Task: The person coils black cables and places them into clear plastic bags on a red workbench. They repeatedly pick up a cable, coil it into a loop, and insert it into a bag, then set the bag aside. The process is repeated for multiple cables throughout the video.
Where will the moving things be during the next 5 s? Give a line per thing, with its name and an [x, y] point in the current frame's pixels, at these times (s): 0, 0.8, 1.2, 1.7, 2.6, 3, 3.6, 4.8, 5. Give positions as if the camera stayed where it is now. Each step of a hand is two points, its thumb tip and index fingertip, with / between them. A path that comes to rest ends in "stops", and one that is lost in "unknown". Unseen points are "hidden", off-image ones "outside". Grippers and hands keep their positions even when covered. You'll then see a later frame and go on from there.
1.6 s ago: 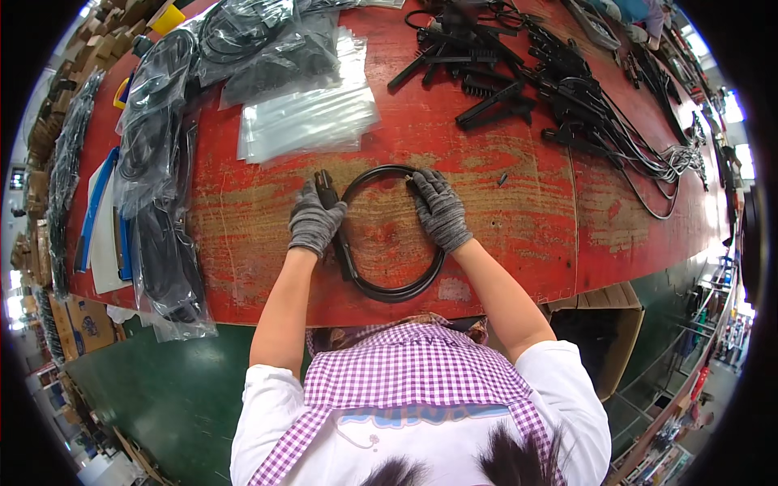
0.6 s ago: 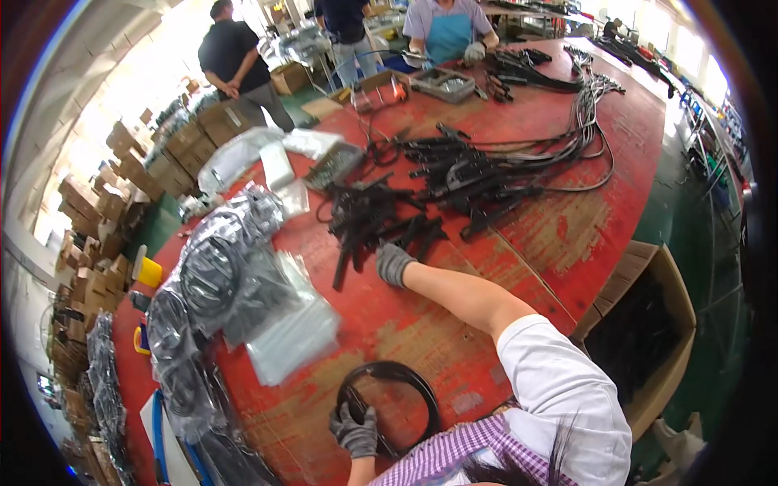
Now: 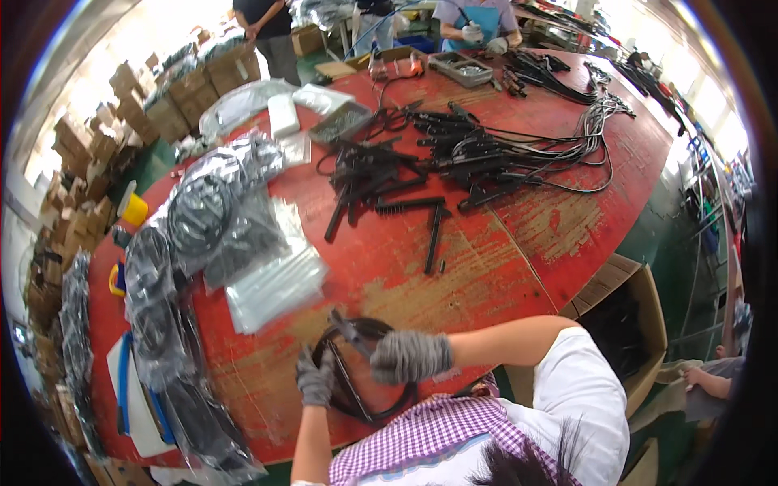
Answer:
black wire brush: [354, 337] [359, 343] [374, 365] [368, 375] stops
clear plastic bag: [277, 290] [277, 290] [277, 290] [277, 290] [270, 289] [278, 289] [279, 295] [282, 292] [325, 293]
left hand: [330, 352]/[307, 342] [327, 327]/[325, 323] [327, 328]/[326, 324] [336, 335]/[333, 334] [266, 311]/[273, 311] [275, 313]/[281, 312] [300, 323]/[295, 323] [269, 339]/[263, 318] [295, 347]/[291, 323]
right hand: [385, 372]/[385, 366] [370, 368]/[370, 342] [388, 390]/[385, 352] [328, 308]/[330, 302] [277, 297]/[286, 290] [316, 303]/[315, 297] [311, 289]/[317, 287] [321, 283]/[322, 273] [368, 311]/[359, 299]

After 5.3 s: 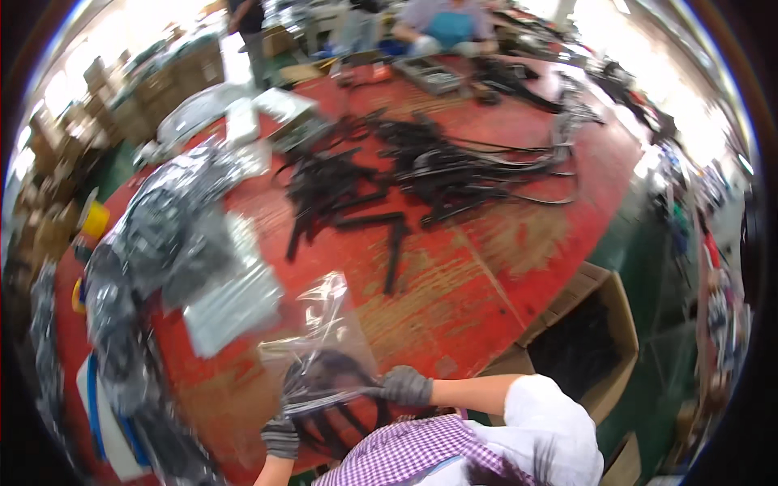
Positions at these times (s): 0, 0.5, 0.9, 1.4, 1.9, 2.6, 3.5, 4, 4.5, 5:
black cable with clamp: [337, 402] [328, 410] [228, 208] [246, 168] stops
black wire brush: [344, 407] [287, 307] [246, 207] hidden hidden hidden hidden hidden hidden hidden
clear plastic bag: [319, 352] [337, 402] [225, 201] [246, 168] stops
black cable with clamp: [488, 203] [488, 203] [488, 203] [488, 203] [476, 212] [463, 277] [364, 353] [327, 371] [313, 402] [314, 338]
left hand: [292, 416]/[287, 407] [256, 468]/[260, 457] [139, 218]/[143, 212] [259, 362]/[260, 358] [313, 365]/[314, 360] [384, 323]/[385, 312] [175, 403]/[185, 399] [289, 398]/[291, 387] [254, 390]/[264, 379] [324, 363]/[322, 370]
right hand: [385, 396]/[361, 391] [404, 367]/[369, 364] [285, 133]/[281, 131] [599, 214]/[583, 223] [466, 218]/[463, 211] [384, 381]/[379, 375] [411, 347]/[424, 339] [359, 337]/[365, 325] [332, 404]/[336, 397] [358, 278]/[329, 308]

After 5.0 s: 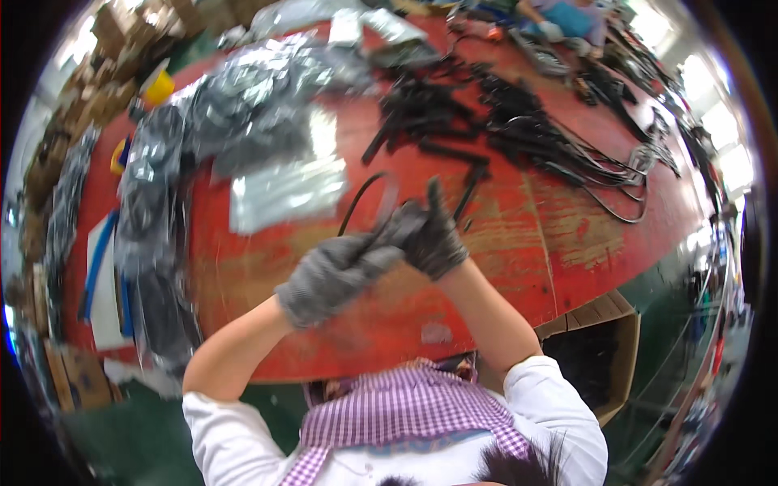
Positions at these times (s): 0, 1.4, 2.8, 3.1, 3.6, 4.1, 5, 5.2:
black cable with clamp: [379, 231] [366, 297] [361, 296] [356, 299] [349, 297] [363, 324] [357, 315] [357, 315]
black wire brush: [469, 192] [469, 192] [469, 192] [467, 198] [355, 289] [360, 318] stops
left hand: [390, 253]/[381, 263] [347, 267]/[326, 238] [337, 283]/[307, 255] [335, 284]/[307, 254] [327, 252]/[320, 248] [351, 269]/[346, 267] [271, 278]/[274, 276] [268, 289]/[269, 285]
right hand: [441, 187]/[401, 208] [369, 254]/[361, 236] [491, 184]/[497, 193] [460, 207]/[470, 208] [365, 317]/[373, 289] [376, 261]/[380, 257] [304, 217]/[306, 202] [302, 213]/[308, 203]

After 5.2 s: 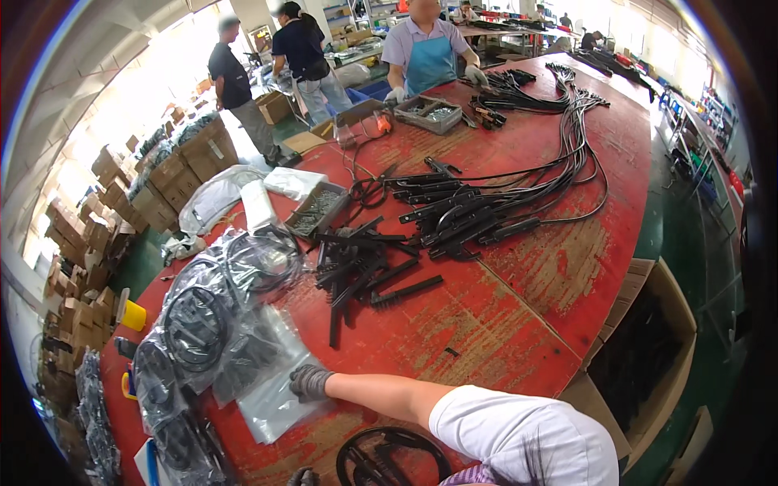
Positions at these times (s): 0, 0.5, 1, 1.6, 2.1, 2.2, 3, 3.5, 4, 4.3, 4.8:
black cable with clamp: [393, 464] [393, 464] [393, 464] [393, 464] [393, 464] [393, 464] [393, 464] [393, 464] [393, 464] outside [217, 297]
clear plastic bag: [283, 400] [283, 402] [283, 393] [282, 400] [282, 405] [284, 400] [313, 385] [345, 382] [391, 455] [412, 479] [220, 288]
left hand: [309, 472]/[309, 467] [286, 409]/[298, 401] [293, 417]/[290, 415] [285, 416]/[276, 412] [319, 424]/[303, 416] [314, 413]/[300, 405] [306, 417]/[287, 417] [309, 436]/[299, 420] outside outside [154, 380]/[151, 373]
right hand: [304, 401]/[304, 389] [287, 405]/[292, 393] [303, 406]/[309, 397] [295, 406]/[291, 402] [311, 403]/[300, 397] [311, 399]/[299, 391] [314, 404]/[303, 400] [376, 386]/[365, 378] [466, 470]/[454, 464] [464, 469]/[434, 475] [271, 290]/[265, 279]

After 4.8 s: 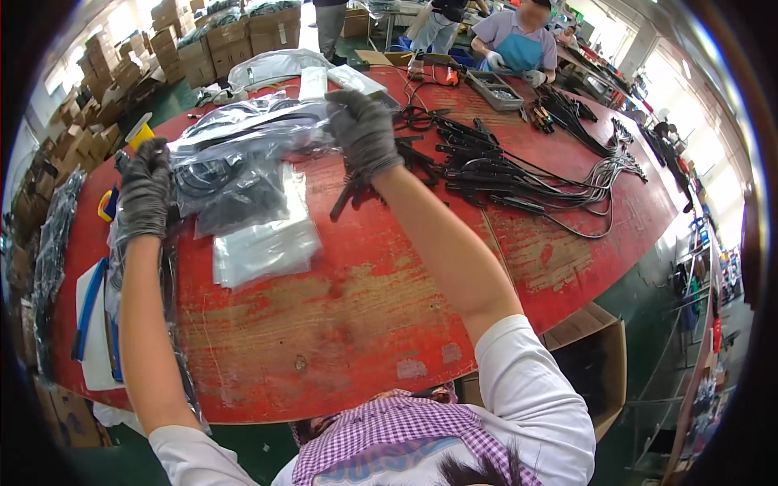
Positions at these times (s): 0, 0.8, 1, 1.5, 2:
black cable with clamp: [252, 131] [292, 119] stops
clear plastic bag: [252, 131] [292, 119] stops
black cable with clamp: hidden [504, 197] [504, 192] [510, 197] [436, 280]
left hand: [167, 160]/[167, 154] [346, 352]/[347, 346] [344, 352]/[344, 347] [344, 349]/[344, 345] [376, 293]/[380, 287]
right hand: [332, 117]/[331, 110] [489, 206]/[498, 194] [487, 194]/[502, 177] [487, 201]/[499, 181] [368, 331]/[363, 326]

